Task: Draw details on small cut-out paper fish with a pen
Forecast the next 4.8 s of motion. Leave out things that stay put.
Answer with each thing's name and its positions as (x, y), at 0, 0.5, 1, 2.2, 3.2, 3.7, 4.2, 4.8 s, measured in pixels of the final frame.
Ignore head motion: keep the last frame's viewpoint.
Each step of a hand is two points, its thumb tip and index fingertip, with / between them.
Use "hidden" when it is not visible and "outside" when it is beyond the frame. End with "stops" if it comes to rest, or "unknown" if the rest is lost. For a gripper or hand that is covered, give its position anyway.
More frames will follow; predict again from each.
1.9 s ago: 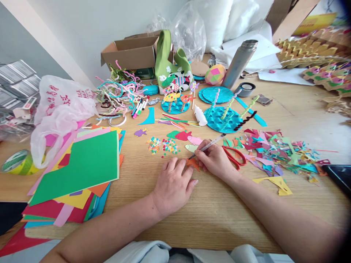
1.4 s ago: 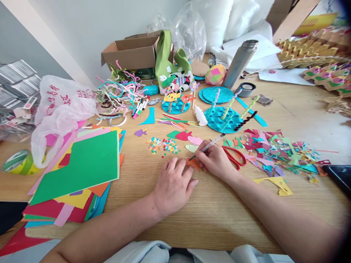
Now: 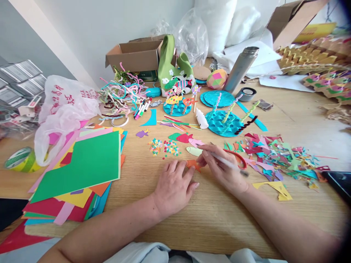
slim white pen with black tip: (225, 162) (209, 172) (230, 155) (237, 157) (211, 154) (209, 155) stops
left hand: (197, 184)/(195, 168) (198, 184)/(192, 172) (199, 186)/(192, 170) (222, 232)/(208, 221) (203, 196)/(195, 178) (204, 201)/(196, 178) stops
right hand: (203, 152)/(198, 150) (199, 163)/(196, 167) (210, 147)/(201, 141) (213, 149)/(203, 144) (194, 156)/(201, 160) stops

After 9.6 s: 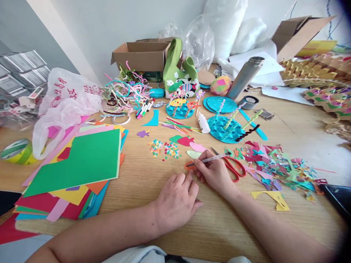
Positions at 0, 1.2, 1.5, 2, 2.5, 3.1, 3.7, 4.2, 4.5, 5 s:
slim white pen with black tip: (208, 159) (222, 160) (224, 159) (238, 166) (206, 165) (201, 168) (200, 165) (201, 167) stops
orange paper fish: (190, 167) (190, 167) (190, 167) (190, 167) (190, 167) (191, 168) (192, 178) stops
left hand: (202, 204)/(194, 185) (203, 204)/(194, 184) (203, 203)/(194, 184) (202, 197)/(195, 182) (181, 157)/(179, 158) (164, 151)/(166, 148) (165, 152)/(167, 149) (166, 153)/(169, 149) (167, 153)/(171, 149) (170, 155)/(174, 151)
right hand: (192, 159)/(199, 164) (208, 153)/(213, 159) (212, 153)/(214, 155) (227, 151)/(218, 147) (195, 164)/(189, 160) (192, 169)/(188, 164) (196, 167)/(186, 162) (196, 174)/(186, 167) (195, 172)/(186, 167) (195, 171)/(191, 172)

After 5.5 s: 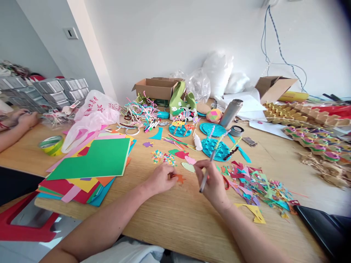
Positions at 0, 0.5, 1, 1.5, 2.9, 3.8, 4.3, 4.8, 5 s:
slim white pen with black tip: (207, 172) (197, 173) (195, 174) (197, 186) (204, 167) (200, 170) stops
left hand: (175, 177)/(175, 181) (176, 173)/(174, 178) (171, 174)/(177, 172) (170, 178)/(179, 177) (167, 182)/(181, 182) (171, 184)/(184, 181) stops
right hand: (197, 167)/(197, 169) (185, 172)/(188, 170) (189, 175)/(187, 174) (196, 188)/(189, 193) (206, 158)/(197, 163) (188, 167)/(194, 173) stops

